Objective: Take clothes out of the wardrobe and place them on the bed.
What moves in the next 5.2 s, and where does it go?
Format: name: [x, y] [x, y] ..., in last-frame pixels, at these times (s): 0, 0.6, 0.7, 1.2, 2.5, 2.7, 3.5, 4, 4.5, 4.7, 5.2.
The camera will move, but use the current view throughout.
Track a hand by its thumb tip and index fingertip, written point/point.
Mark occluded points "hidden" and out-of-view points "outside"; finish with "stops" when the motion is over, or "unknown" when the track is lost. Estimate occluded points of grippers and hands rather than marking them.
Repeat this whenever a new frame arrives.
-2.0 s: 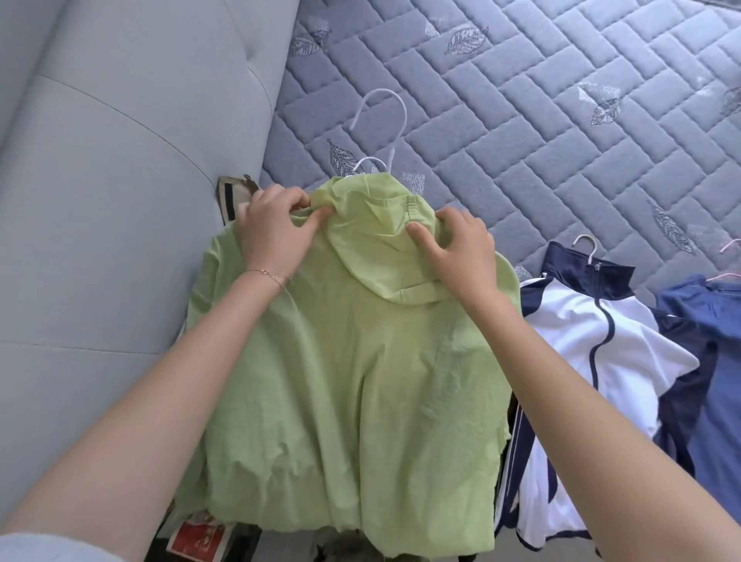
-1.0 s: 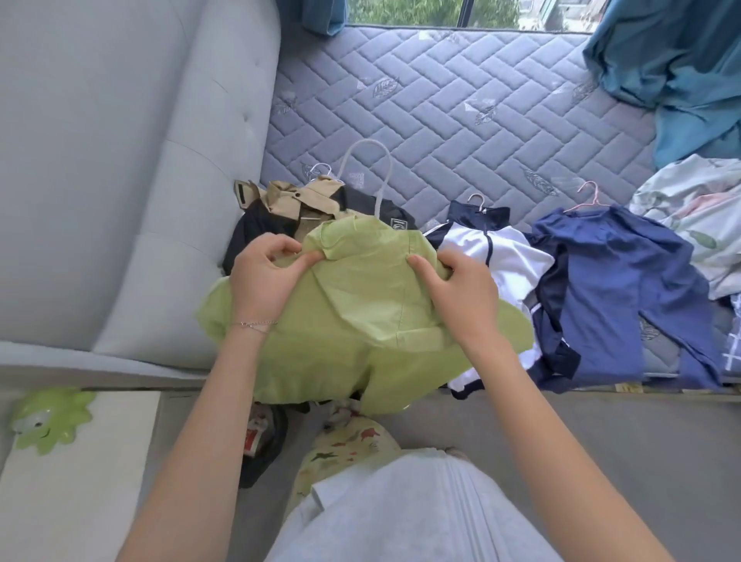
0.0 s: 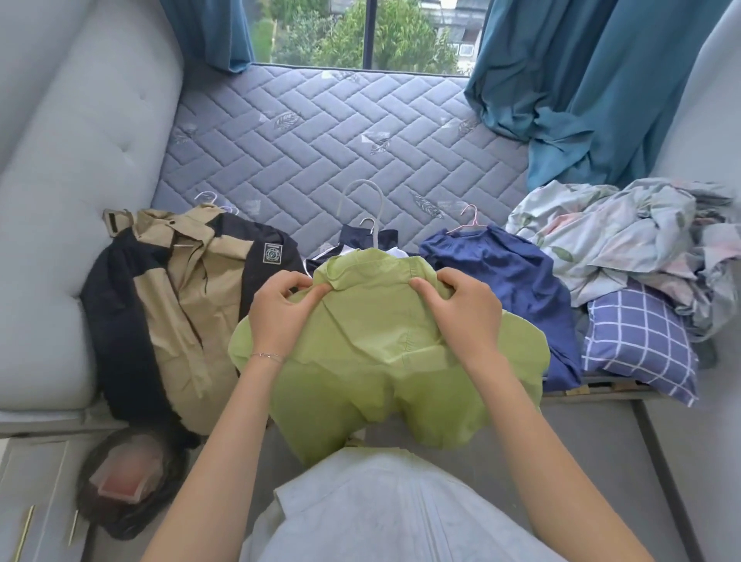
light green hooded jacket on hanger: [376, 353] [382, 313] [382, 313] [373, 327] [428, 315] stops
tan and black jacket on hanger: [185, 313] [185, 313] [185, 313] [185, 313] [185, 313] [185, 313] [185, 313] [185, 313] [185, 313] [230, 326] [215, 319]
left hand: [329, 282]/[317, 287] [358, 225]/[353, 225] [358, 225]/[353, 225] [350, 243]/[346, 245] [276, 251]/[263, 238] [231, 268]/[220, 253] [84, 263]/[79, 244] [146, 247]/[134, 230] [152, 228]/[131, 214] [149, 229]/[135, 234] [128, 215]/[113, 230]
right hand: [414, 274]/[447, 298] [418, 218]/[432, 235] [412, 218]/[425, 233] [387, 242]/[394, 248] [331, 244]/[330, 223] [297, 261]/[293, 236] [164, 268]/[174, 243] [201, 249]/[212, 233] [214, 227]/[229, 217] [217, 227]/[237, 221] [196, 207]/[218, 216]

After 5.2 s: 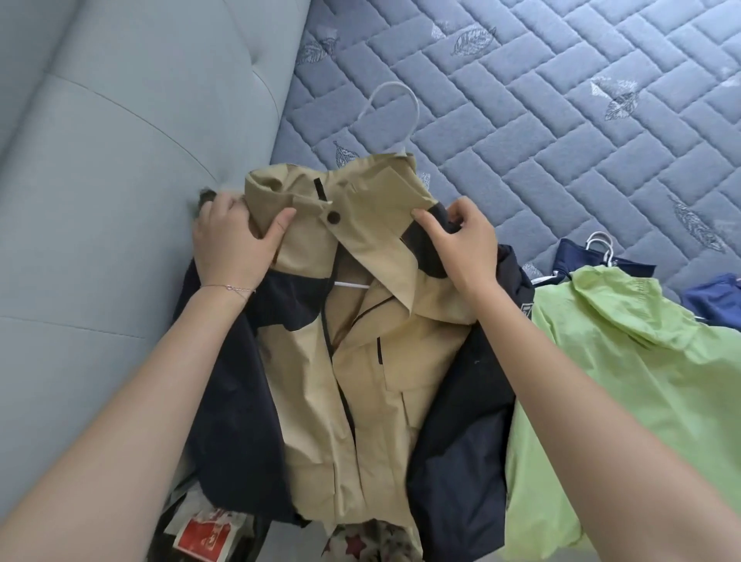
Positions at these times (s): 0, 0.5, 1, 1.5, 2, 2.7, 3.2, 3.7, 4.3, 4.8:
tan and black jacket on hanger: [353, 359] [359, 401] outside outside outside outside outside [596, 406] [613, 390] [613, 390]
left hand: [290, 208]/[252, 227] [142, 360]/[92, 367] unknown
right hand: [417, 210]/[452, 231] [474, 340]/[572, 395] unknown

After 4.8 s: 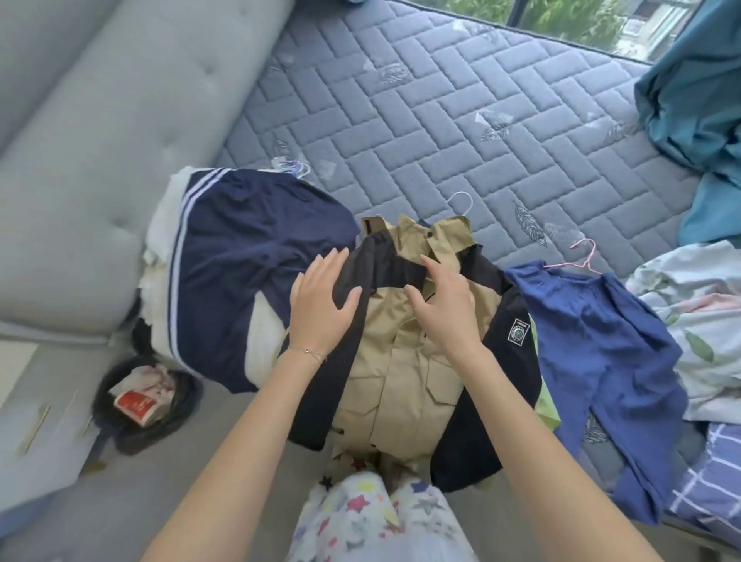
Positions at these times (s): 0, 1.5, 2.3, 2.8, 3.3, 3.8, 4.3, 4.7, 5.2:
navy white-striped track pants on hanger: [249, 261] [249, 261] [249, 261] [260, 250] [233, 239] [118, 243] outside outside outside
left hand: [352, 287]/[339, 251] [125, 211]/[119, 183] [237, 186]/[236, 170] [234, 168]/[225, 169] [180, 151]/[171, 162] [11, 146]/[8, 163] outside outside outside
right hand: [404, 286]/[420, 254] [205, 223]/[230, 193] [287, 199]/[305, 187] [285, 195]/[307, 182] [264, 167]/[282, 176] [143, 164]/[173, 197] outside outside unknown

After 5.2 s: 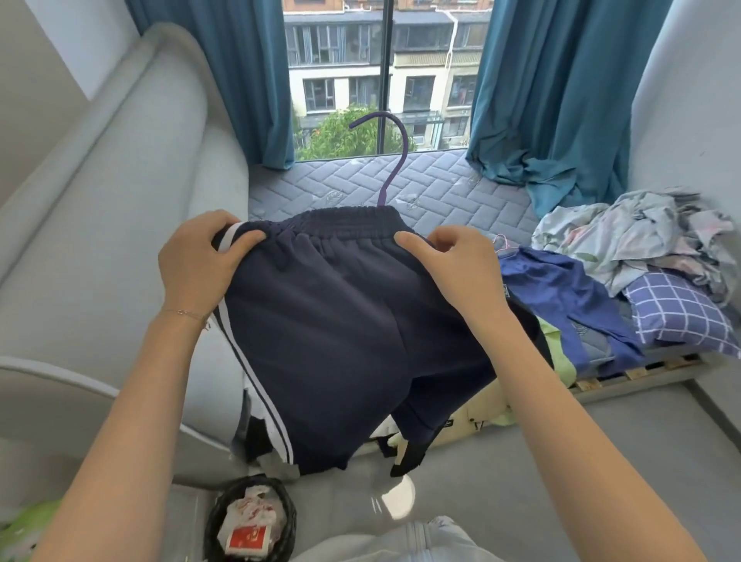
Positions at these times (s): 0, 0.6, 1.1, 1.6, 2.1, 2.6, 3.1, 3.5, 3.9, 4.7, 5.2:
navy white-striped track pants on hanger: [347, 324] [548, 305] [584, 275] [642, 251] [650, 248] [555, 274] [533, 301] [537, 295] stops
left hand: [263, 225]/[252, 237] [484, 205]/[461, 216] [540, 197]/[525, 204] [609, 181]/[592, 189] [610, 205]/[595, 213] [515, 240]/[509, 242] [492, 259]/[485, 256] [514, 257]/[504, 247] [566, 249]/[548, 239] [562, 379]/[532, 372] [451, 403]/[415, 400]
right hand: [405, 231]/[454, 261] [622, 210]/[668, 239] [649, 199]/[683, 221] [701, 182]/[736, 198] [680, 185]/[709, 191] [562, 223]/[577, 227] [532, 253]/[535, 254] [544, 246]/[543, 237] [594, 235]/[585, 222] [578, 328]/[554, 306] [475, 350]/[450, 326]

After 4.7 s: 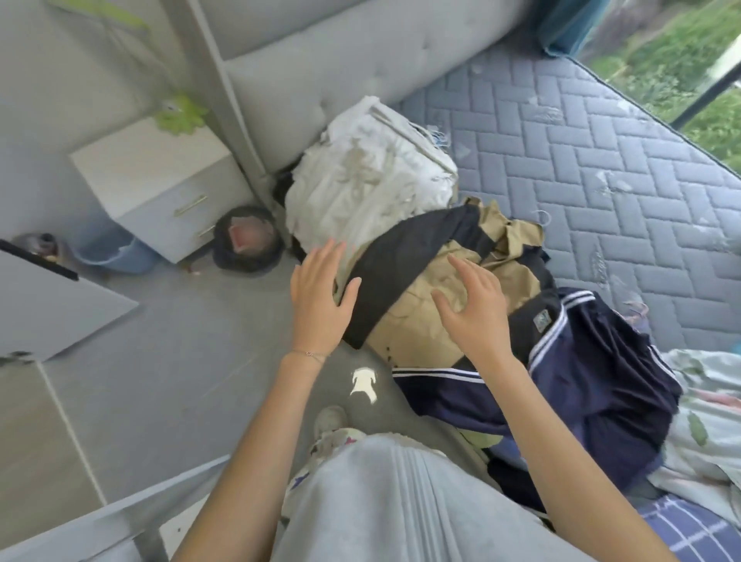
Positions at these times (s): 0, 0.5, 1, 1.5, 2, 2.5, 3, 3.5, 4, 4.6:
white lettered shirt on hanger: [370, 185] [370, 185] [370, 185] [370, 185] [370, 185] [370, 185] [376, 205] [358, 155] [307, 94] [288, 98]
left hand: [355, 276]/[343, 242] [284, 193]/[275, 168] [307, 97]/[303, 72] [339, 60]/[344, 45] [386, 94]/[391, 85] [402, 125]/[404, 120] [401, 108]/[395, 109] [355, 36]/[347, 46] outside outside
right hand: [437, 291]/[451, 258] [349, 199]/[361, 169] [369, 104]/[383, 83] [389, 78]/[409, 64] [416, 116]/[432, 109] [437, 150]/[448, 151] [442, 138]/[441, 146] [414, 71]/[416, 84] outside/[352, 3] outside/[332, 15]

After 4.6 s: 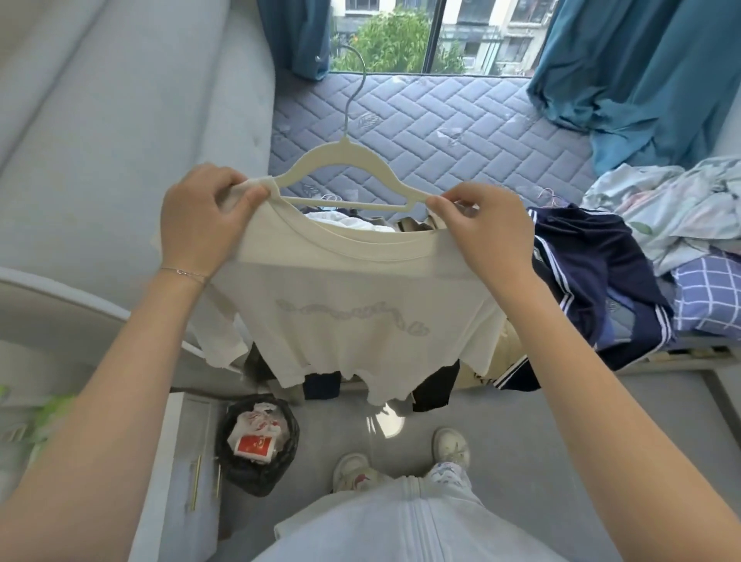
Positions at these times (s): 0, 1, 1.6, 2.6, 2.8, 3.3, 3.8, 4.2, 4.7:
white lettered shirt on hanger: [353, 301] [574, 253] [501, 253] [464, 279] stops
left hand: [261, 183]/[248, 196] [520, 167]/[499, 176] [466, 184]/[457, 191] [444, 216]/[441, 201] [450, 214]/[442, 200] [414, 237]/[396, 222] [324, 230]/[310, 213] [308, 228]/[297, 217] [301, 221]/[298, 221]
right hand: [432, 194]/[435, 209] [648, 159]/[640, 171] [546, 177]/[544, 184] [486, 217]/[487, 205] [494, 211]/[493, 196] [475, 223]/[470, 199] [380, 216]/[382, 196] [348, 219]/[353, 209] [347, 225]/[352, 222]

